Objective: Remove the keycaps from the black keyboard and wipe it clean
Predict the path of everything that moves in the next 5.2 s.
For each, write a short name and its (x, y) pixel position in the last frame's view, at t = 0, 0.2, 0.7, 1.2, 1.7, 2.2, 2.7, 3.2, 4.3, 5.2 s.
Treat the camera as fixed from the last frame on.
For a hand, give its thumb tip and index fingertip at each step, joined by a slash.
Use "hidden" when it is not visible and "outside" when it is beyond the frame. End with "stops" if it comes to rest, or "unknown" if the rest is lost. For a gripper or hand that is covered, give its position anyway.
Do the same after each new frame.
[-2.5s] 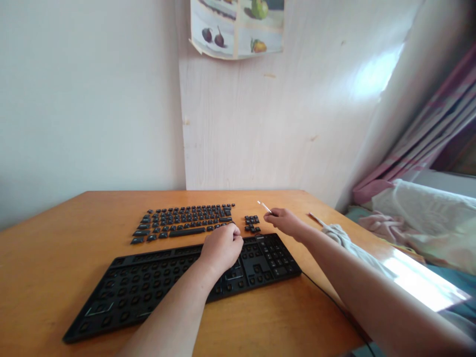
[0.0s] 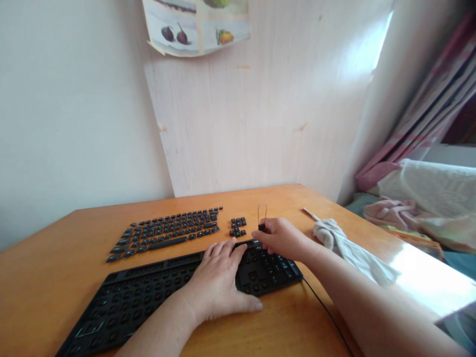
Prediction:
wire keycap puller with black handle: (262, 228) (262, 229) (263, 231) (266, 227) (278, 215) (261, 226) (258, 230) (255, 246) (273, 206) (270, 225)
small black keycap: hidden hidden hidden hidden (268, 237) (246, 244) (241, 245) (240, 244) (256, 217) (256, 217)
left hand: (260, 310)/(246, 247) (261, 310)/(246, 247) (261, 311)/(246, 247) (262, 311)/(247, 248) (262, 313)/(247, 248) (247, 252)/(247, 240) (241, 249)/(240, 242) (240, 249)/(237, 236) (236, 256)/(242, 251) (239, 259)/(244, 254)
right hand: (254, 235)/(260, 240) (254, 236)/(261, 242) (257, 238)/(261, 243) (260, 236)/(262, 242) (266, 224)/(269, 230) (248, 230)/(253, 237) (247, 231)/(240, 229) (248, 248)/(240, 243) (263, 208)/(262, 210) (261, 231)/(267, 237)

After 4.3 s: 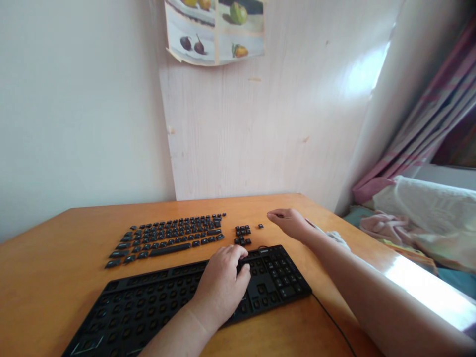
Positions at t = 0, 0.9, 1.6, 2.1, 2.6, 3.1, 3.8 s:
wire keycap puller with black handle: (279, 215) (278, 235) (279, 234) (280, 240) (276, 234) (285, 243) (283, 247)
left hand: (245, 267)/(250, 261) (248, 270)/(252, 264) (249, 272)/(252, 267) (249, 274)/(251, 270) stops
right hand: (270, 217)/(267, 219) (269, 241)/(275, 247) (272, 245)/(274, 248) (274, 239)/(277, 243) (270, 245)/(273, 246) (275, 248)/(284, 256) (274, 250)/(284, 261)

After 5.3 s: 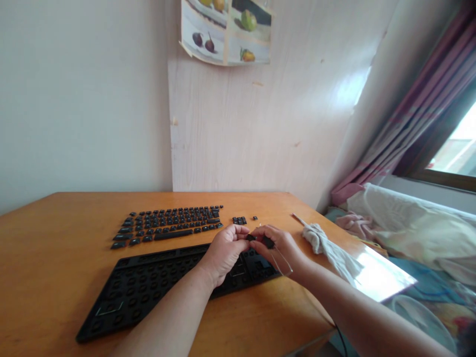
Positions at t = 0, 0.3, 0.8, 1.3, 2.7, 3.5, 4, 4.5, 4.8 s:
wire keycap puller with black handle: (268, 242) (268, 240) (268, 241) (269, 216) (271, 220) (264, 217) (264, 218) (278, 220) (287, 219)
small black keycap: (250, 237) (252, 237) (252, 237) (261, 216) stops
left hand: (254, 243)/(251, 233) (254, 241)/(252, 234) (252, 240)/(250, 232) (246, 236)/(244, 234) (248, 239)/(248, 238) stops
right hand: (254, 245)/(252, 239) (256, 245)/(252, 240) (257, 242)/(254, 238) (266, 218)/(262, 217) (271, 223)/(265, 217) (264, 220)/(258, 217) (264, 220)/(258, 217) (271, 218)/(268, 217) (280, 217)/(276, 214)

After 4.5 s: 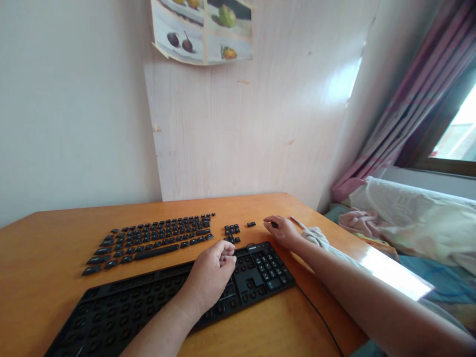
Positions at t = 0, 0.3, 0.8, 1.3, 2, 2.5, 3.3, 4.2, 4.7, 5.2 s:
wire keycap puller with black handle: (274, 225) (284, 224) (280, 225) (278, 235) (276, 237) (285, 232) (259, 238) (268, 224) stops
small black keycap: hidden hidden hidden hidden hidden (269, 244) (237, 252) (255, 223) stops
left hand: (235, 258)/(237, 255) (235, 257)/(237, 255) (236, 259)/(238, 256) (235, 260)/(238, 257) (236, 262)/(239, 258) (236, 263)/(240, 258) (241, 256)/(238, 247) (230, 245)/(228, 240) stops
right hand: (266, 224)/(264, 223) (276, 223)/(272, 219) (268, 229)/(267, 231) (267, 239)/(271, 247) (266, 241)/(271, 251) (272, 232)/(277, 242) (243, 239)/(241, 237) (258, 227)/(257, 224) (263, 226)/(261, 223) (262, 226)/(259, 222)

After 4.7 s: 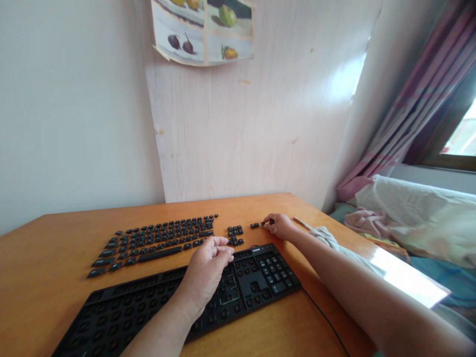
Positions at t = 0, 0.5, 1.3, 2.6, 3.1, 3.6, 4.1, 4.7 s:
wire keycap puller with black handle: (271, 222) (269, 222) (284, 220) (282, 237) (292, 232) (266, 242) (262, 255) (278, 218)
small black keycap: hidden hidden hidden hidden (277, 245) (245, 255) (241, 255) (267, 218)
left hand: (232, 247)/(230, 243) (234, 249)/(231, 244) (236, 252)/(233, 246) (236, 253)/(234, 246) (236, 254)/(234, 247) (250, 258)/(248, 251) (246, 258)/(243, 247) (233, 246)/(232, 242)
right hand: (267, 227)/(265, 224) (266, 227)/(263, 223) (272, 223)/(271, 227) (275, 242)/(285, 251) (279, 232)/(283, 241) (250, 245)/(254, 254) (249, 257)/(242, 249) (269, 224)/(268, 221)

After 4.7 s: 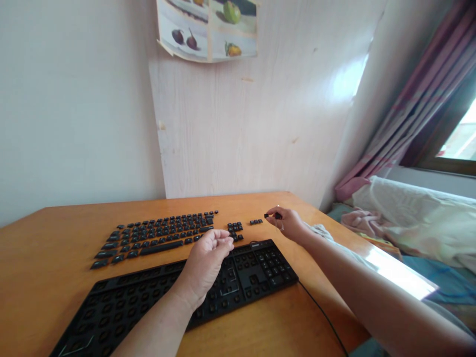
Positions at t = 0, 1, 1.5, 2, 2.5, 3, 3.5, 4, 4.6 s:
wire keycap puller with black handle: (277, 215) (272, 218) (278, 212) (279, 236) (273, 243) (273, 242) (272, 245) (277, 237) (260, 235)
small black keycap: hidden hidden hidden hidden hidden hidden hidden (246, 249) (234, 244)
left hand: (234, 240)/(232, 237) (233, 241)/(231, 240) (234, 243)/(232, 242) (235, 245)/(234, 242) (235, 246)/(234, 243) (237, 246)/(235, 244) (238, 251)/(239, 248) (243, 252)/(244, 247) (242, 249)/(241, 242)
right hand: (268, 221)/(267, 218) (268, 223)/(265, 218) (269, 213)/(266, 215) (269, 240)/(270, 244) (262, 249)/(265, 254) (265, 249)/(268, 256) (261, 248)/(267, 256) (262, 235)/(267, 245) (248, 237)/(244, 228)

